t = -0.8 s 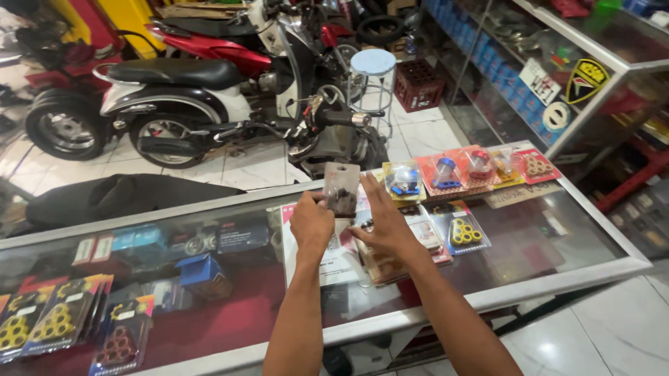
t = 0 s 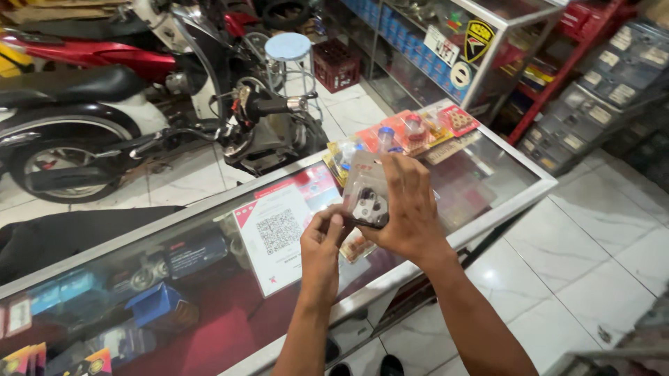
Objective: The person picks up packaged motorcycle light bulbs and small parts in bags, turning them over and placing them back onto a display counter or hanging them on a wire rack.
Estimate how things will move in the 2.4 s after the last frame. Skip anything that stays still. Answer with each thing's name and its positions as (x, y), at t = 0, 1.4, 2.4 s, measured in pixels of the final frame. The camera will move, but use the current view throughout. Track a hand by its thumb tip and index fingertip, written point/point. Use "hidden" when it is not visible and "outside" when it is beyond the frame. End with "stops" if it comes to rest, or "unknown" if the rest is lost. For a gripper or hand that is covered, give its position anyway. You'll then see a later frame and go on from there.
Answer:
gray blister pack with black part: (368, 191) (377, 233) (477, 274)
left hand: (338, 217)/(346, 210) (350, 250)/(357, 253) (454, 280)/(459, 272)
right hand: (359, 225)/(385, 154) (397, 210)/(390, 200) (469, 289)/(519, 256)

